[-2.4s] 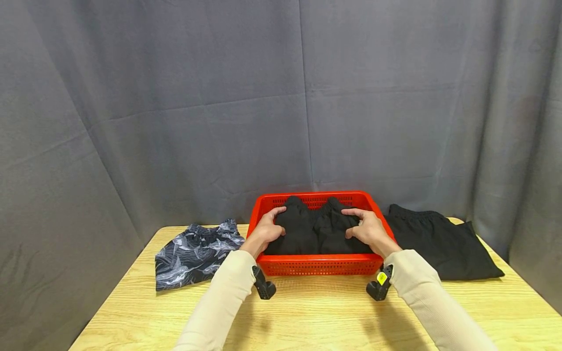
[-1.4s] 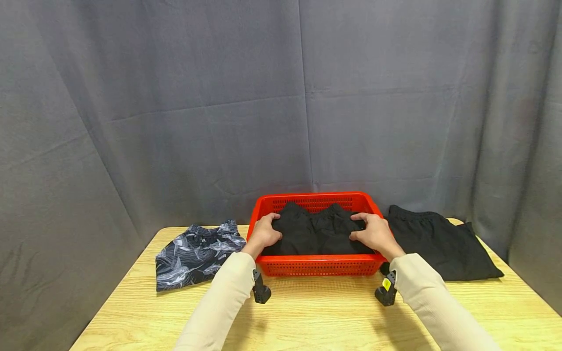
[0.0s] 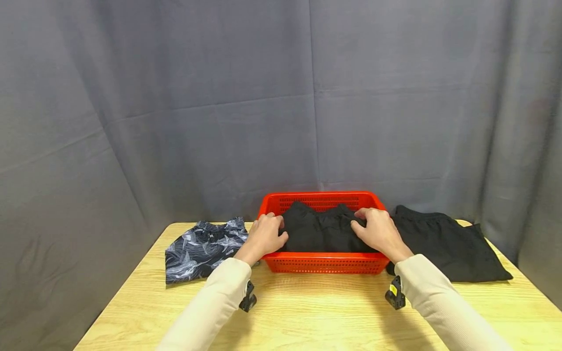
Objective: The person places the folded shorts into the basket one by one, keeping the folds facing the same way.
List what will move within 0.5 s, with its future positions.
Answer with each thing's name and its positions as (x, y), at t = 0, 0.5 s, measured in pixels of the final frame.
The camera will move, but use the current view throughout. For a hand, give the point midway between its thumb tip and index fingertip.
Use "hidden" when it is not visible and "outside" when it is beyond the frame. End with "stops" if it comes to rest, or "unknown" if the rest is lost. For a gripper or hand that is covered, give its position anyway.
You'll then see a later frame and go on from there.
right hand: (351, 216) (334, 212)

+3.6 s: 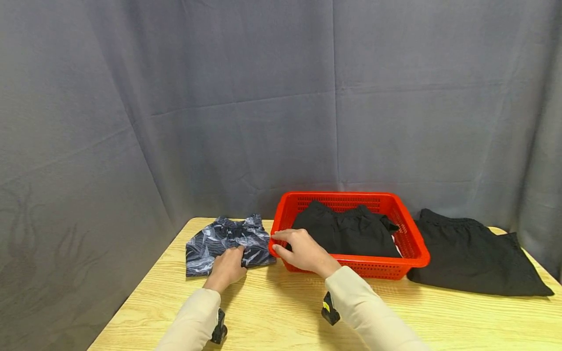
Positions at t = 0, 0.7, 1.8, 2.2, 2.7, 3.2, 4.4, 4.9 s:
gray leaf-patterned shorts: (227, 244) (227, 244) (228, 257) (228, 268) (234, 283) (237, 291) stops
left hand: (247, 254) (244, 253) (242, 273) (241, 284) (244, 303) (248, 312) (238, 267) (214, 264)
right hand: (274, 238) (274, 238) (275, 237) (275, 237) (274, 238) (274, 238) (296, 238) (294, 262)

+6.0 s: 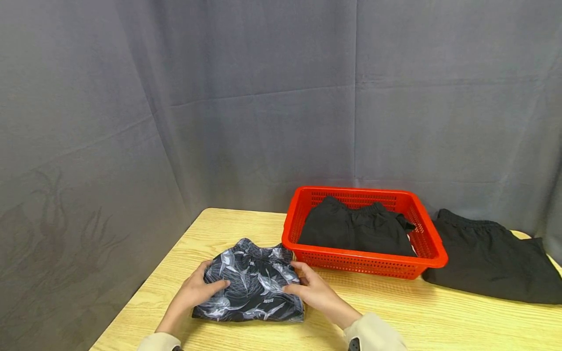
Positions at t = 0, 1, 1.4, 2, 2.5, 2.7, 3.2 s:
gray leaf-patterned shorts: (251, 283) (249, 283) (248, 285) (241, 286) (239, 277) (242, 271) hidden
left hand: (225, 265) (228, 264) (229, 268) (225, 267) (221, 258) (222, 254) unknown
right hand: (287, 269) (279, 270) (278, 270) (268, 268) (268, 259) (271, 254) unknown

